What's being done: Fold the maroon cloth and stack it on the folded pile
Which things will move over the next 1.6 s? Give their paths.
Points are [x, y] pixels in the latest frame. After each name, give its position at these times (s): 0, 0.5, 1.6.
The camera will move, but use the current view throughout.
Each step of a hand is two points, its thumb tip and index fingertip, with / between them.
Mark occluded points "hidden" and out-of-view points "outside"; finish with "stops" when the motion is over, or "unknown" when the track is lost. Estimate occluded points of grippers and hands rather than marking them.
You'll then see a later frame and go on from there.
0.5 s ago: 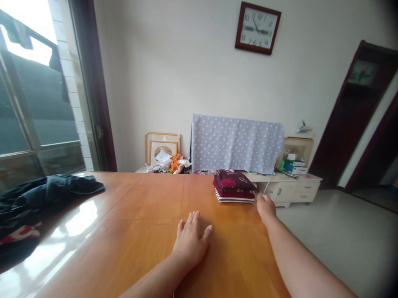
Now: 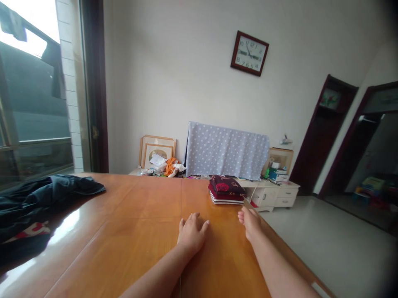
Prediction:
left hand: [207, 221]/[200, 216] [188, 222]/[187, 222] [120, 276]/[120, 278]
right hand: [242, 208]/[242, 211] [198, 224]/[196, 229] [171, 257]/[176, 267]

